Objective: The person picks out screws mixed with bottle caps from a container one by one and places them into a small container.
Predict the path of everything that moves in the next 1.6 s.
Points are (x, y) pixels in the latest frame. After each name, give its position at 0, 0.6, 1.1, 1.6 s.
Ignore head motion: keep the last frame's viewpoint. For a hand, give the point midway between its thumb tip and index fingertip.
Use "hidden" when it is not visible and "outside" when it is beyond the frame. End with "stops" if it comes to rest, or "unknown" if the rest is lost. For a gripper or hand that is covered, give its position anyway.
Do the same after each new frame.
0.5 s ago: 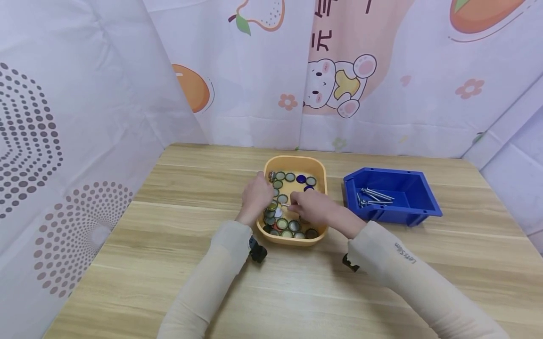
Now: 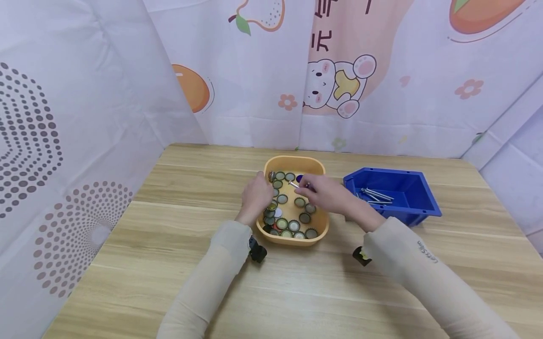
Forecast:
long silver screw: (294, 185) (333, 168) (357, 164) (371, 180)
right hand: (303, 193) (341, 176) (367, 172) (382, 185)

